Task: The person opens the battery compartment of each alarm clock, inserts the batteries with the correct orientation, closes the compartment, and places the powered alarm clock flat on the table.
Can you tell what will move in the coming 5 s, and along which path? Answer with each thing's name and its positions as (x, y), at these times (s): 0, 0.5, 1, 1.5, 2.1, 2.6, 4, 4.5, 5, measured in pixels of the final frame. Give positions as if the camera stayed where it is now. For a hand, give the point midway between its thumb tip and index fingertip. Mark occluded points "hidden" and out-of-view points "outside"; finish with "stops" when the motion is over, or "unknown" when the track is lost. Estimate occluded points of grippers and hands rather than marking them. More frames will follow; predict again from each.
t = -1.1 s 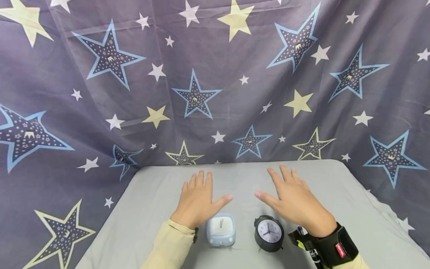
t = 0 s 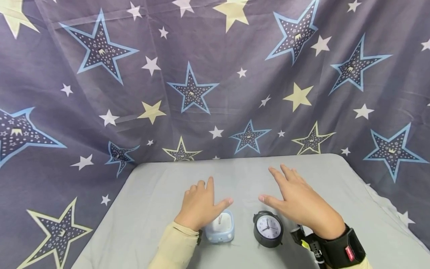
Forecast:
light blue square alarm clock: (220, 228) (220, 228) (220, 228) (220, 228) (224, 230) (224, 230) (228, 224) (234, 215) (236, 212)
left hand: (215, 187) (219, 194) (220, 202) (222, 204) (225, 210) (225, 213) (225, 206) (229, 205) (232, 206)
right hand: (259, 180) (258, 182) (258, 184) (258, 185) (258, 187) (258, 188) stops

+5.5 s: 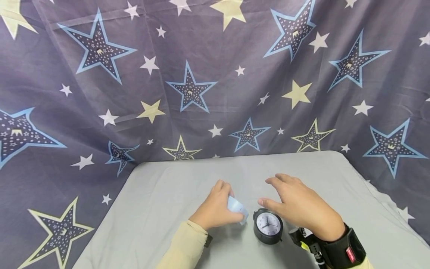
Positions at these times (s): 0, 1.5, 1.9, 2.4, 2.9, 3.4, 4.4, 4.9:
light blue square alarm clock: (236, 210) (235, 219) (235, 221) (233, 222) stops
left hand: (232, 207) (227, 218) (226, 221) stops
right hand: (257, 189) (256, 190) (256, 190) (256, 191) (256, 191) (255, 194) (243, 204) (238, 211)

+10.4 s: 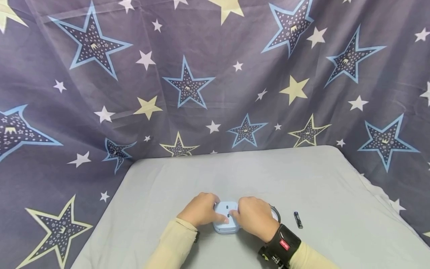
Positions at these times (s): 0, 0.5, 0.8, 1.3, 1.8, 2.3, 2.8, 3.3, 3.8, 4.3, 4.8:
light blue battery cover: (234, 217) (236, 216) (235, 216) (235, 216) (235, 216) (235, 216) (235, 216) (235, 216) (236, 214) (241, 209) (246, 195)
right hand: (231, 213) (230, 213) (230, 213) (230, 212) (231, 212) (231, 211) (231, 210) (231, 210) (234, 208) (240, 205) (246, 194)

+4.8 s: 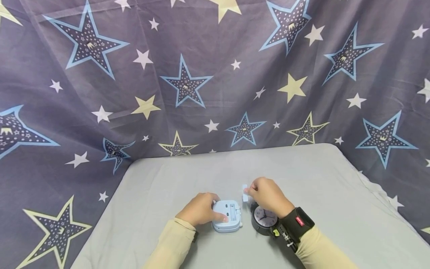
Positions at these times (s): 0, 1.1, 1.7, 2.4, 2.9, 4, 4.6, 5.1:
light blue battery cover: (245, 194) (248, 200) (248, 202) (249, 201) (247, 201) hidden hidden hidden
left hand: (218, 209) (218, 209) (218, 210) (218, 210) (218, 210) (218, 210) (206, 201) (190, 214)
right hand: (245, 193) (246, 199) (247, 198) (246, 196) (244, 198) (232, 206) (230, 212) (231, 210)

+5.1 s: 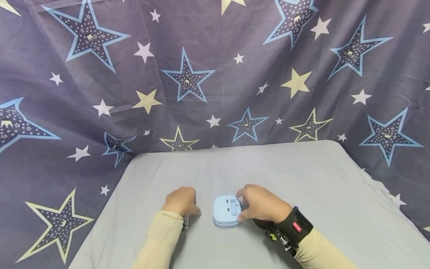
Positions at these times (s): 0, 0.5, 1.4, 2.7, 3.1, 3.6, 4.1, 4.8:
small cylindrical battery: (186, 222) (186, 222) (188, 221) (197, 195) (201, 188) (207, 184) (212, 185) (219, 187)
left hand: (191, 209) (185, 216) (185, 215) (192, 196) (199, 187) (204, 184) (209, 184) (217, 186)

